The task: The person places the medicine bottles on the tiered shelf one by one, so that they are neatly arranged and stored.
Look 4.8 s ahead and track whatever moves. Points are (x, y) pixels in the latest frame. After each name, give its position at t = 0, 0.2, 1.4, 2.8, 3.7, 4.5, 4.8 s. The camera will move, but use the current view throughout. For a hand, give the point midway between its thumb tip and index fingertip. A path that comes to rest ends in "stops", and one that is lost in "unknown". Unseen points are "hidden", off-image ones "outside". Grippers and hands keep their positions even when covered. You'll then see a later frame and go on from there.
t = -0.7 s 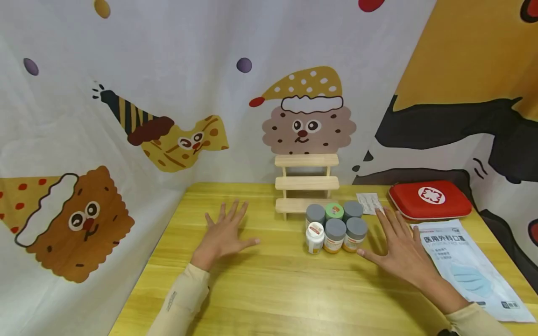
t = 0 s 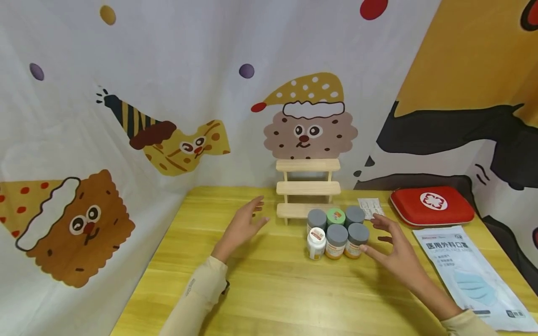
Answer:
gray-capped medicine bottle: (356, 241) (356, 241) (356, 241) (363, 220) (343, 183) (320, 162) (315, 155)
left hand: (268, 207) (274, 210) (281, 219) stops
right hand: (369, 230) (366, 232) (361, 234) (367, 215) (348, 177) (325, 152) (321, 145)

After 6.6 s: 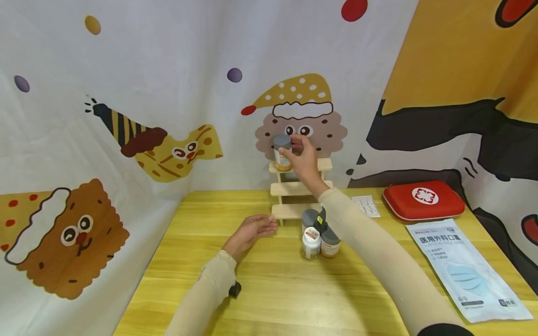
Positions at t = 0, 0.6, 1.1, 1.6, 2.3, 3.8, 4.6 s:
right hand: (286, 142) (286, 142) (293, 147) (308, 156) (317, 191) (334, 234) (334, 236)

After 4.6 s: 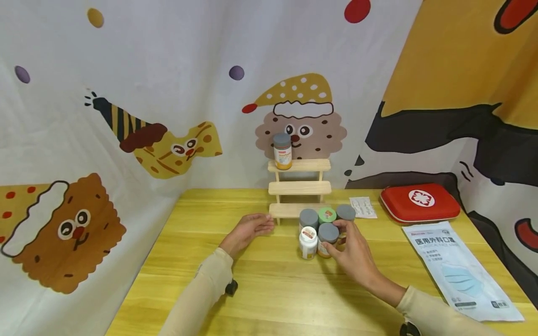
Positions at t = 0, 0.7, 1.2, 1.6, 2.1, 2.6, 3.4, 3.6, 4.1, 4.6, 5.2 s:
gray-capped medicine bottle: (328, 241) (328, 242) (333, 233) (330, 215) (320, 193) (315, 171) (309, 153) (306, 152) (302, 152) stops
right hand: (332, 235) (332, 236) (337, 226) (336, 206) (325, 184) (319, 160) (311, 143) (309, 141) (305, 140) stops

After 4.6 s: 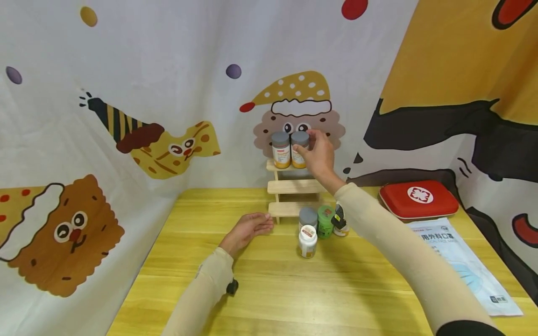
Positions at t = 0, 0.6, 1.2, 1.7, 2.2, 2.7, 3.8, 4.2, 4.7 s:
right hand: (303, 139) (303, 139) (311, 152) (313, 166) (320, 193) (320, 222) (311, 234) stops

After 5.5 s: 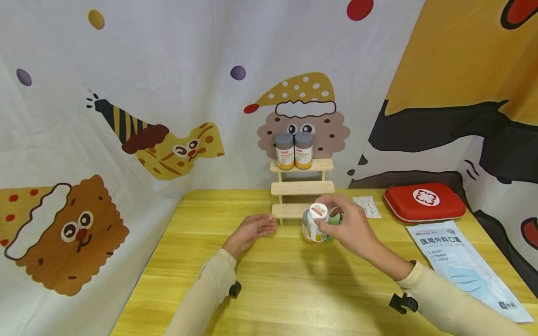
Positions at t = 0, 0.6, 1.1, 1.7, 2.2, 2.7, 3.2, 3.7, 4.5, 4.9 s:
white medicine bottle: (317, 220) (317, 204) (318, 187) (318, 165) (321, 158) (322, 152) stops
right hand: (320, 213) (320, 195) (321, 178) (322, 154) (324, 149) (325, 142) (325, 138) (324, 139) (327, 137) (334, 144)

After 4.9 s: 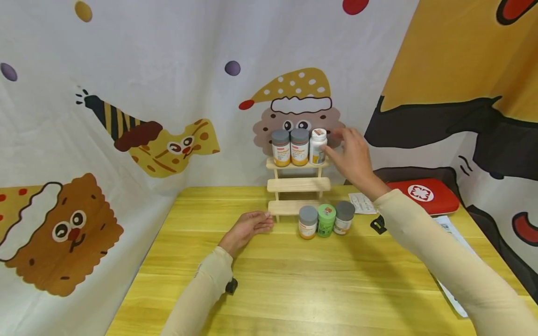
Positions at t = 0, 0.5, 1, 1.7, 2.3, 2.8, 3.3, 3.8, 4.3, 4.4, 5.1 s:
gray-capped medicine bottle: (343, 218) (343, 218) (343, 218) (343, 218) (344, 218) (343, 218) (344, 218) (348, 206) (348, 193) (346, 189) (325, 169)
right hand: (330, 141) (339, 162) (345, 186) (343, 210) (343, 211) (344, 212) (344, 213) (349, 200) (349, 186) (347, 183) (327, 162)

